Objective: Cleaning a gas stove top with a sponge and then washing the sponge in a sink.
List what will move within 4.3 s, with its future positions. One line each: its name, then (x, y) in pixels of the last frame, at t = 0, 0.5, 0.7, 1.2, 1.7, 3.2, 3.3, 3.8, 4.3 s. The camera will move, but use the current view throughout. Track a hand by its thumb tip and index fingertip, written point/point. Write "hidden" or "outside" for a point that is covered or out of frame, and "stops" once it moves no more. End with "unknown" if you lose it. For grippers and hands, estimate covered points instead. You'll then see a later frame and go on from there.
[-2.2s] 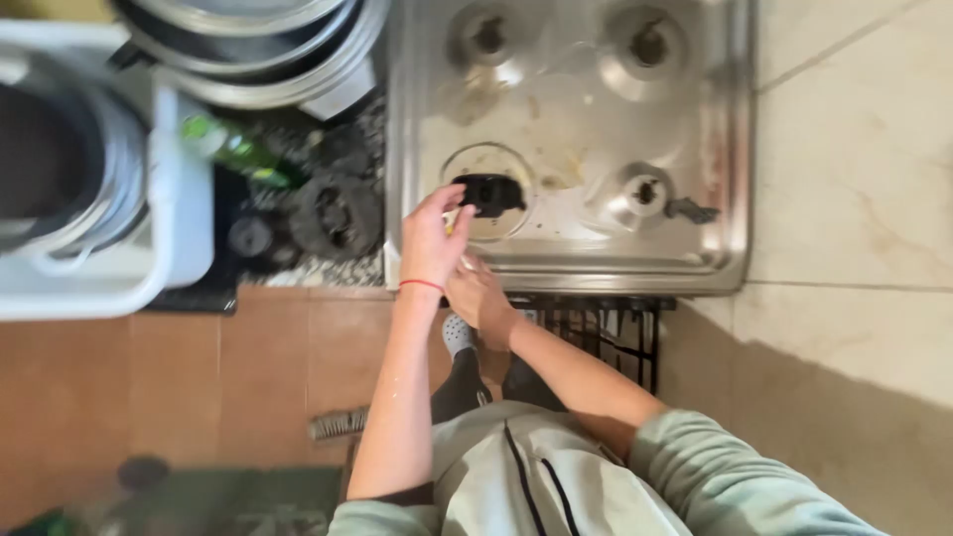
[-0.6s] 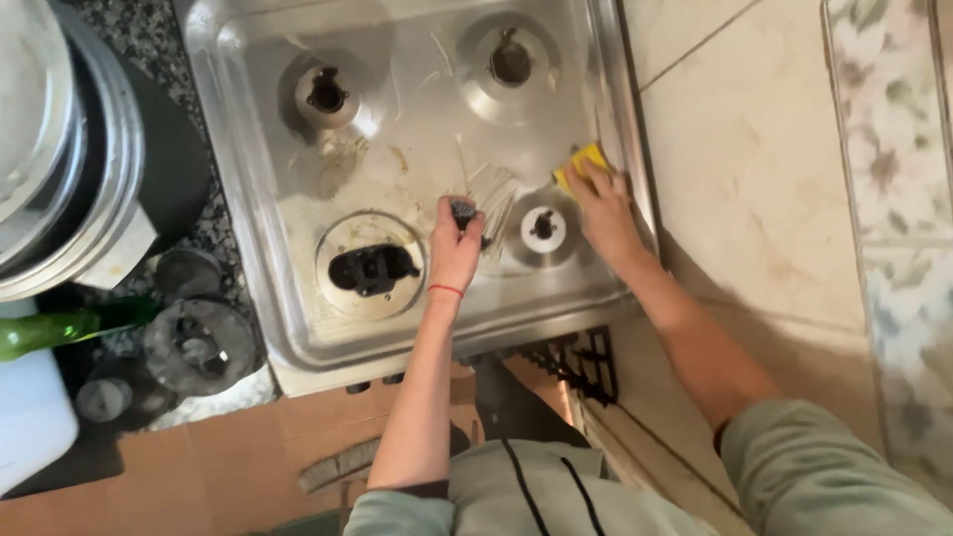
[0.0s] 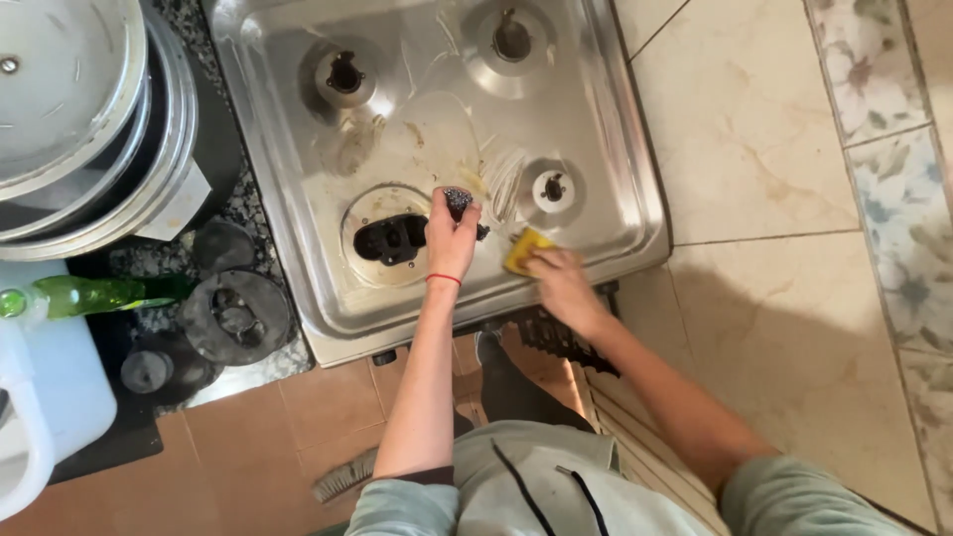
yellow sponge: (527, 252) (614, 153) (614, 171) (521, 252) (540, 234) (419, 271) (453, 261) (476, 246) (460, 243)
steel wool scourer: (457, 203) (467, 205) (466, 206) (461, 201) (426, 192) (389, 179) (377, 180) stops
left hand: (476, 202)/(463, 195) (478, 209)/(465, 202) (475, 209)/(464, 202) (469, 204)/(457, 196) (432, 191)/(423, 183) (406, 183)/(395, 177) (398, 185)/(389, 178) (404, 173)/(392, 163) (407, 176)/(396, 170)
right hand: (547, 279)/(523, 260) (612, 180)/(593, 162) (608, 207)/(597, 180) (514, 280)/(523, 257) (517, 254)/(526, 233) (441, 288)/(412, 267) (482, 273)/(458, 251) (489, 270)/(455, 243) (485, 269)/(461, 230)

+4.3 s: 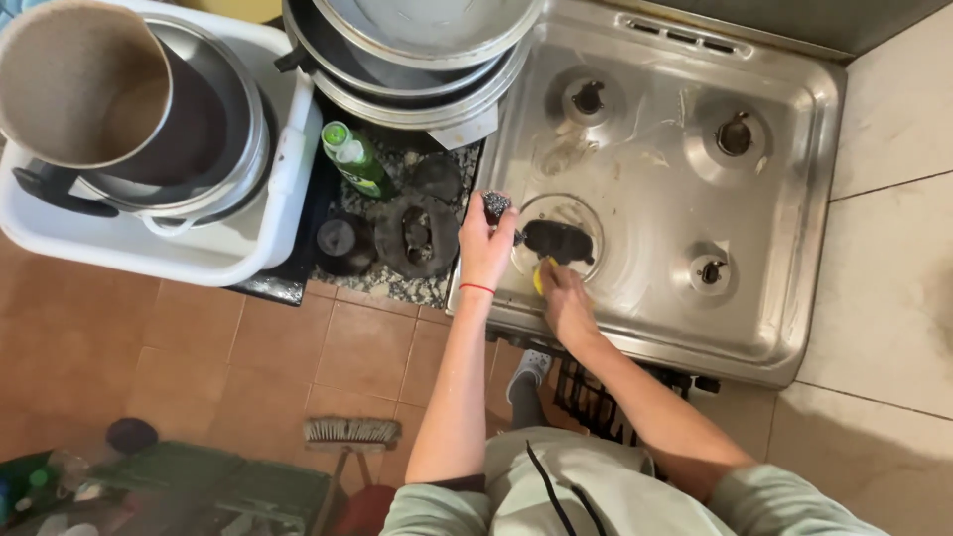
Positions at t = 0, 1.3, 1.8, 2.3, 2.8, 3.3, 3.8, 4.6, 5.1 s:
yellow sponge: (543, 277) (540, 284) (541, 290) (515, 265) (514, 282) (506, 280) (500, 279) (506, 266) (509, 257)
steel wool scourer: (496, 207) (495, 206) (495, 208) (484, 214) (477, 209) (477, 217) (487, 211) (490, 216) (494, 208)
left hand: (512, 210)/(503, 203) (510, 209)/(499, 201) (511, 212)/(502, 203) (500, 219)/(490, 211) (495, 215)/(486, 207) (495, 223)/(485, 215) (502, 215)/(493, 206) (505, 216)/(495, 207) (512, 216)/(502, 206)
right hand: (563, 306)/(547, 265) (559, 309)/(535, 273) (558, 310)/(532, 278) (524, 294)/(505, 255) (539, 308)/(516, 276) (531, 210)/(535, 180) (515, 300)/(509, 267) (504, 241)/(515, 214) (519, 265)/(517, 233)

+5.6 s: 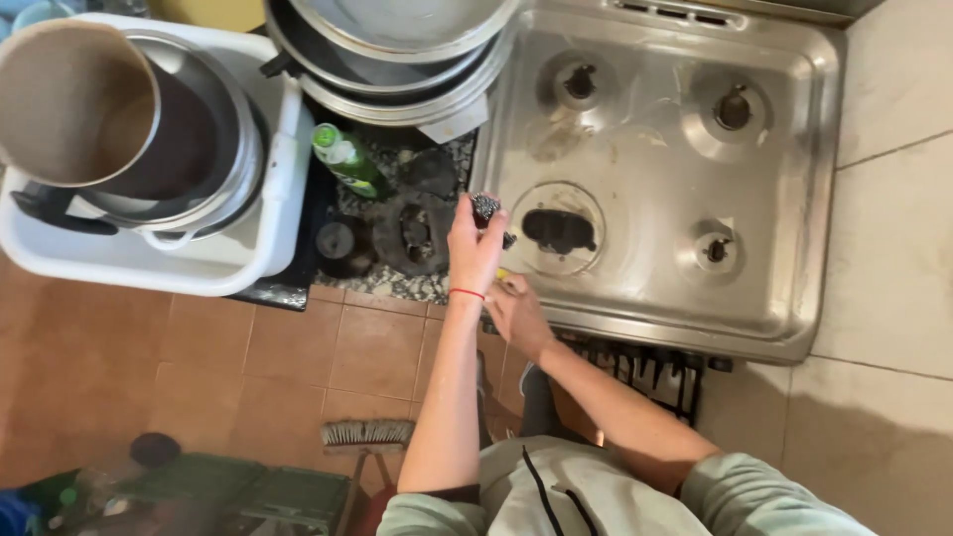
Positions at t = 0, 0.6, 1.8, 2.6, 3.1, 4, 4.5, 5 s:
yellow sponge: (502, 277) (548, 281) (557, 293) (545, 285) (552, 291) (541, 291) (526, 286) (594, 254)
right hand: (486, 296)/(481, 279) (559, 294)/(546, 263) (551, 294)/(537, 285) (551, 297)/(531, 281) (559, 298)/(534, 280) (546, 295)/(525, 283) (508, 298)/(492, 286) (620, 276)/(601, 247)

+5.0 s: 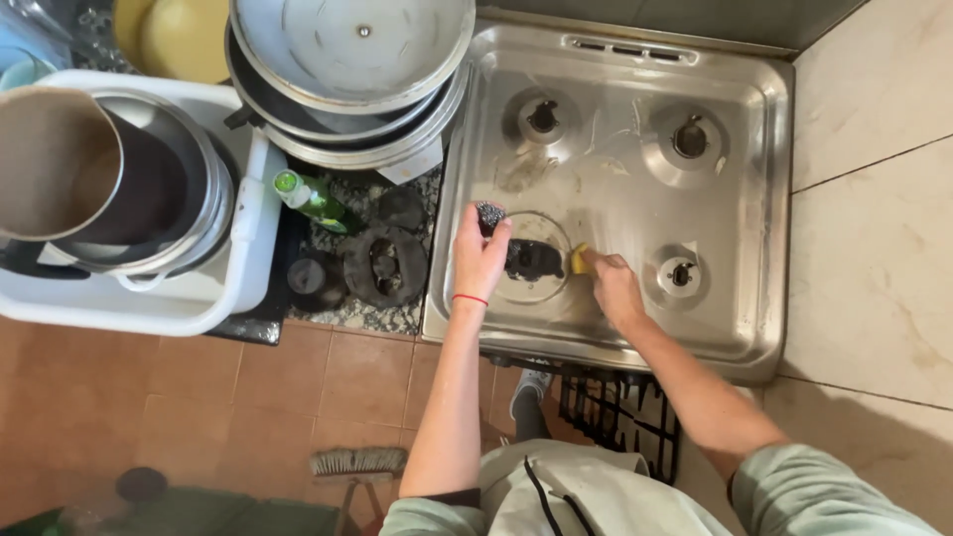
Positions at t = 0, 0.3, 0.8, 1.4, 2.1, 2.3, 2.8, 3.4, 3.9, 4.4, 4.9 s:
yellow sponge: (581, 259) (571, 306) (558, 297) (608, 274) (521, 224) (565, 232) (527, 226) (535, 197) (599, 156) (611, 153) (520, 133)
left hand: (505, 219)/(495, 210) (508, 220)/(500, 211) (513, 224)/(503, 215) (509, 231)/(499, 221) (505, 237)/(495, 230) (503, 233)/(494, 226) (503, 225)/(493, 219) (496, 218)/(485, 216) (501, 220)/(489, 217) (508, 219)/(496, 215) (516, 215)/(506, 209)
right hand: (606, 279)/(587, 252) (593, 319)/(574, 294) (570, 326)/(553, 283) (626, 298)/(608, 263) (530, 244)/(515, 243) (577, 248)/(568, 243) (535, 236)/(529, 235) (544, 210)/(542, 206) (587, 153)/(590, 144) (598, 146)/(601, 142) (509, 139)/(503, 134)

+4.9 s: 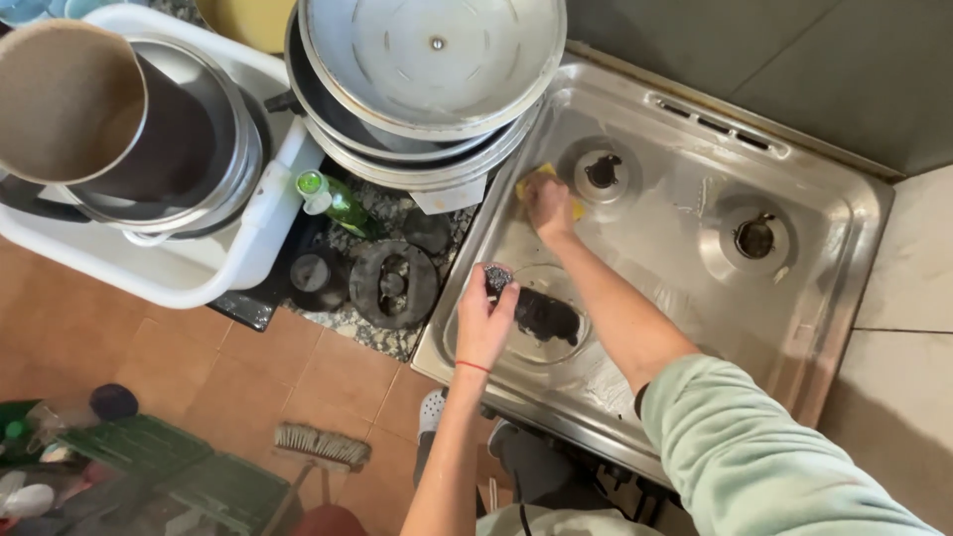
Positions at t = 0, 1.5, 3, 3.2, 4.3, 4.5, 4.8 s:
yellow sponge: (545, 189) (601, 262) (627, 272) (647, 294) (618, 228) stops
steel wool scourer: (497, 280) (472, 277) (483, 282) (489, 282) (551, 245) (568, 236) (525, 241)
left hand: (511, 282)/(505, 272) (488, 275)/(478, 267) (500, 283)/(490, 275) (505, 284)/(496, 277) (560, 248)/(539, 230) (499, 275)/(485, 256) (454, 334)/(451, 310)
right hand: (533, 191)/(529, 183) (583, 281)/(582, 274) (637, 278)/(636, 260) (633, 311)/(626, 292) (569, 253)/(562, 238) (572, 242)/(564, 226) (534, 251)/(524, 244)

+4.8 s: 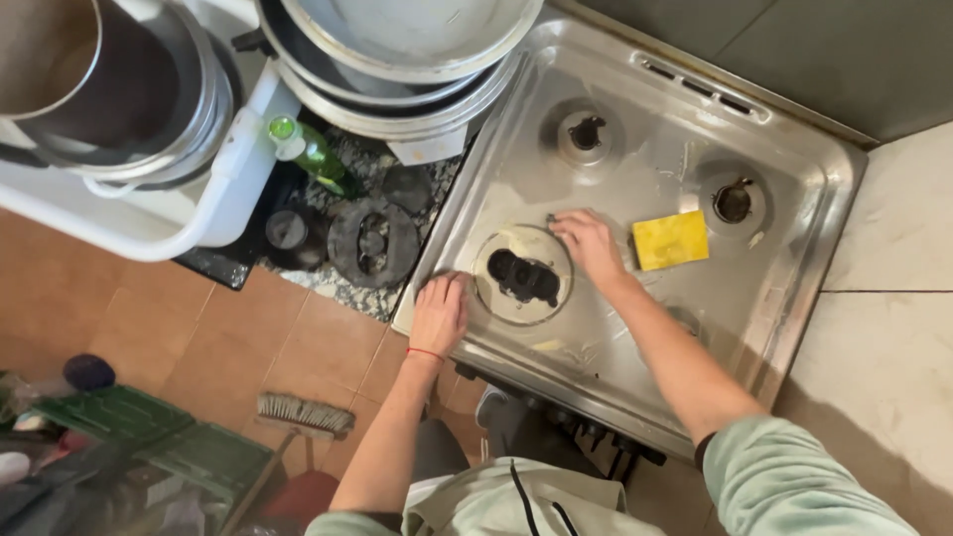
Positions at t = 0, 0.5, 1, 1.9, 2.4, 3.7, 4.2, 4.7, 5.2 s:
steel wool scourer: (554, 222) (578, 268) (560, 250) (524, 216) hidden (544, 202) (556, 218) (569, 233) (558, 220)
left hand: (463, 298)/(467, 274) (475, 294)/(471, 271) (490, 305)/(475, 267) (500, 303)/(479, 261) (501, 300)/(482, 259) stops
right hand: (560, 235)/(552, 225) (591, 273)/(578, 264) (577, 242)/(570, 235) (544, 226)/(526, 223) (520, 238)/(507, 236) (562, 207)/(542, 206) (580, 218)/(571, 212) (573, 236)/(566, 227) (567, 226)/(561, 220)

